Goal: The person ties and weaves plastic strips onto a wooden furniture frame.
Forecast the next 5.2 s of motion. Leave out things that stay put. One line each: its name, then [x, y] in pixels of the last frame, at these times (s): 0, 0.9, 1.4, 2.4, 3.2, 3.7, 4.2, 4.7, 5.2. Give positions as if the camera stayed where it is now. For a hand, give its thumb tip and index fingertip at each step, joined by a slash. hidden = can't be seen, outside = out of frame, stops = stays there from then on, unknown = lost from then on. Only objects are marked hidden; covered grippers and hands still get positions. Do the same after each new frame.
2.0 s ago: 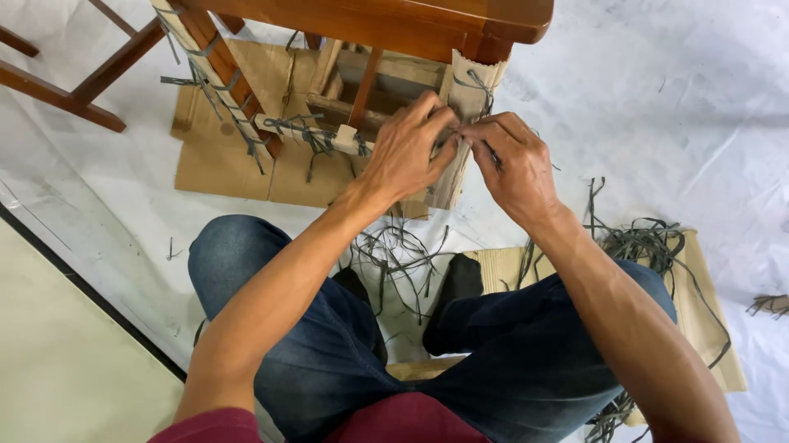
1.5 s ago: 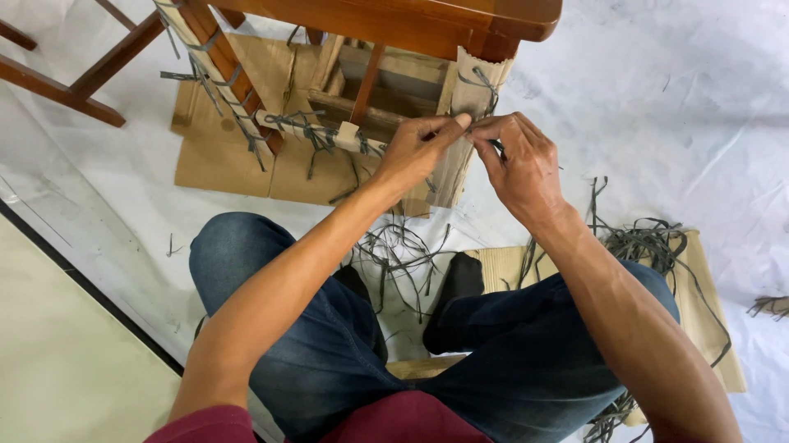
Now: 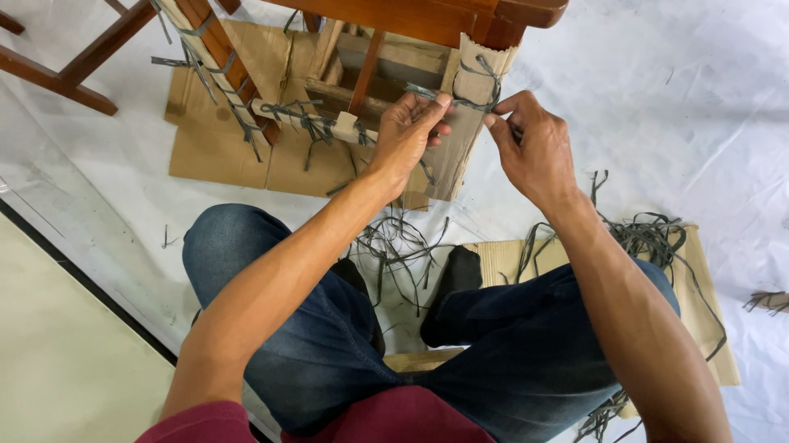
left hand: [446, 99]/[445, 112] [437, 90]/[444, 100] [428, 87]/[436, 101] [452, 101]/[469, 109] [457, 104]/[471, 113] stops

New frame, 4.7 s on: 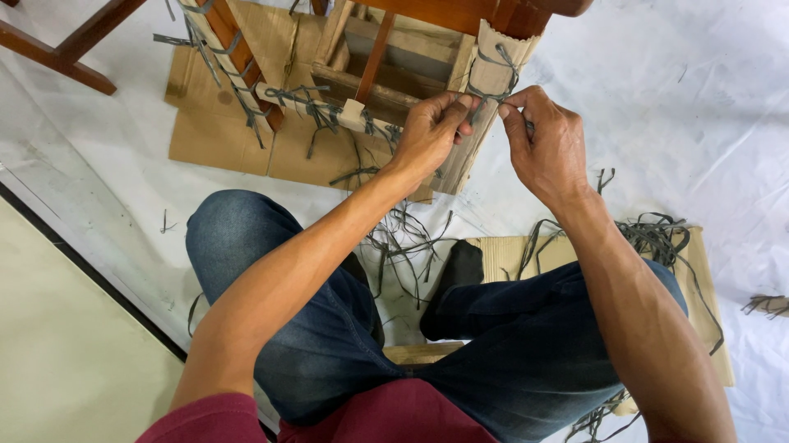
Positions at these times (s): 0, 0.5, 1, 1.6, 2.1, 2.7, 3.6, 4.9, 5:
left hand: [468, 99]/[481, 110] [468, 99]/[482, 110] [487, 105]/[491, 110] stops
right hand: [506, 109]/[512, 110] [505, 108]/[513, 109] [499, 111]/[509, 112] [493, 115]/[505, 118] [490, 123]/[496, 125] [487, 123]/[492, 123] [483, 118]/[504, 111] stops

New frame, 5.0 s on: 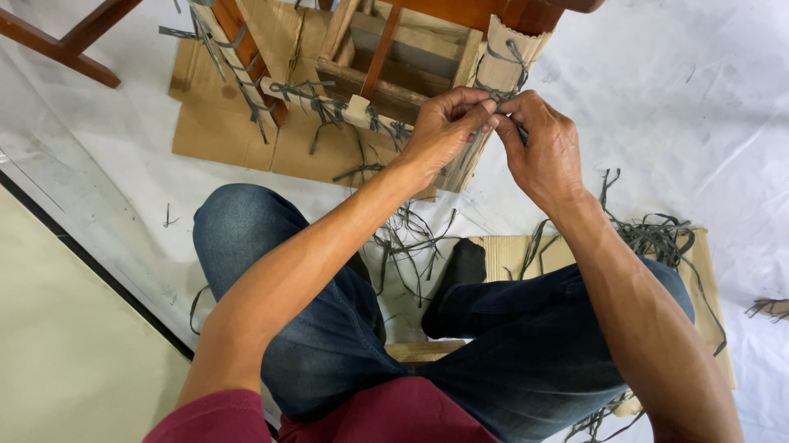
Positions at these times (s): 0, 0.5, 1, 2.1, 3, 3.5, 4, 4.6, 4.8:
right hand: [493, 119]/[507, 115] [501, 118]/[508, 115] [504, 117]/[510, 117] [511, 111]/[511, 106] [499, 118]/[504, 98] [502, 109]/[502, 101] [503, 114]/[502, 103] [503, 102]/[509, 120] [504, 102]/[510, 119]

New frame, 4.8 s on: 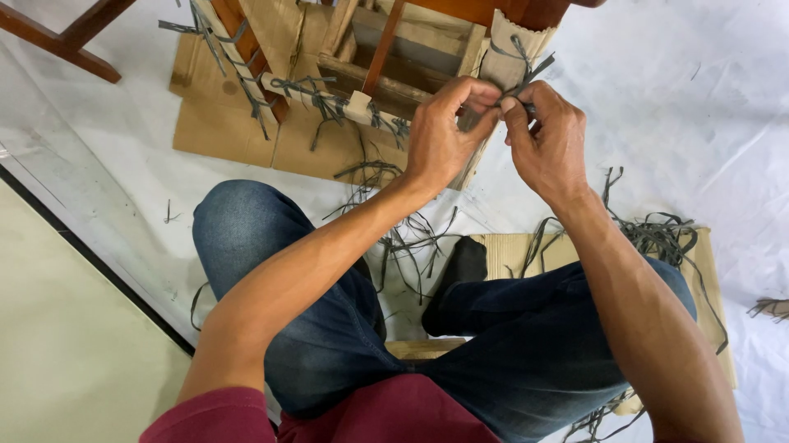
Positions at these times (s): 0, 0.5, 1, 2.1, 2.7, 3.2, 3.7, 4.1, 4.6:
dark grey plastic strip: [508, 94] [507, 95] [502, 98] [503, 99] [504, 99] [512, 95] [520, 78] stops
left hand: [501, 114]/[498, 96] [500, 113]/[496, 101] [497, 114]/[488, 100] [494, 115]/[488, 100] [492, 113]/[487, 100] [488, 108]/[487, 89] [438, 144]/[438, 142] [405, 201]/[407, 197] [424, 252]/[428, 242]
right hand: [507, 98]/[514, 117] [508, 98]/[514, 116] [513, 94]/[515, 105] [515, 93]/[519, 103] [520, 89]/[526, 101] [532, 86]/[533, 93] [514, 124]/[523, 124] [508, 137]/[515, 138] [503, 132]/[509, 131]

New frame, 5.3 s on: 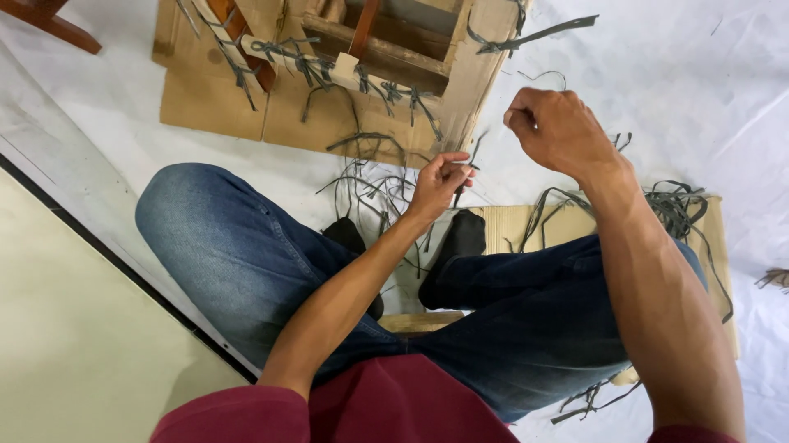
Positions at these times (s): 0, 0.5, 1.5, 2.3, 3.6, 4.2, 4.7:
dark grey plastic strip: [469, 169] [485, 160] [560, 66] [535, 49] [511, 81] [475, 111] [468, 108]
left hand: [467, 168]/[468, 159] [477, 160]/[485, 154] [419, 144]/[422, 156] [471, 47]/[486, 35] [420, 95]/[418, 97] [440, 112]/[438, 111] [459, 115]/[455, 109]
right hand: [518, 115]/[513, 122] [490, 138]/[493, 143] [581, 42]/[575, 40] [533, 52]/[519, 60] [534, 117]/[505, 112] [495, 114]/[490, 105] [486, 113]/[477, 101]

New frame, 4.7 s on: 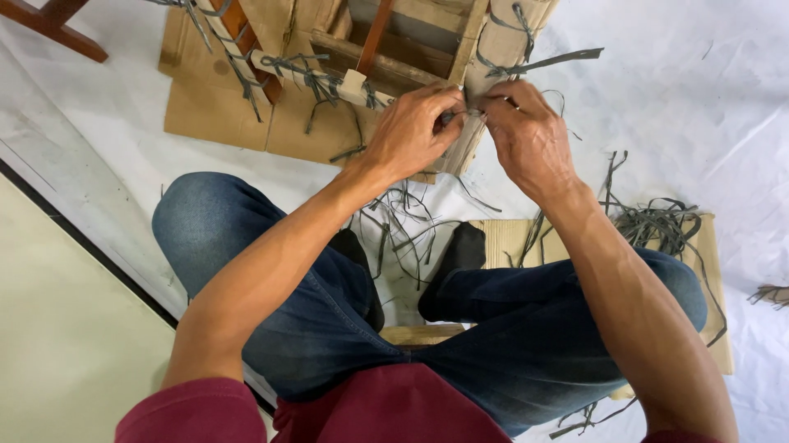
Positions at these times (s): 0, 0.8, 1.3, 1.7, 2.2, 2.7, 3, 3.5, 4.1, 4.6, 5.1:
left hand: [462, 119]/[457, 113] [466, 126]/[469, 116] [467, 125]/[468, 119] [471, 127]/[470, 120] [470, 127]/[470, 122] [471, 127]/[468, 121] [476, 120]/[471, 118] [471, 111]/[470, 78] [474, 116]/[475, 93] [467, 103]/[469, 96] [476, 118]/[475, 111]
right hand: [489, 118]/[480, 106] [483, 103]/[483, 98] [483, 103]/[473, 92] [483, 102]/[477, 90] [483, 104]/[476, 98] [485, 102]/[477, 95] [483, 113]/[476, 98] [481, 109]/[471, 98] [486, 108]/[477, 97] [486, 102]/[478, 94] [488, 105]/[493, 104]

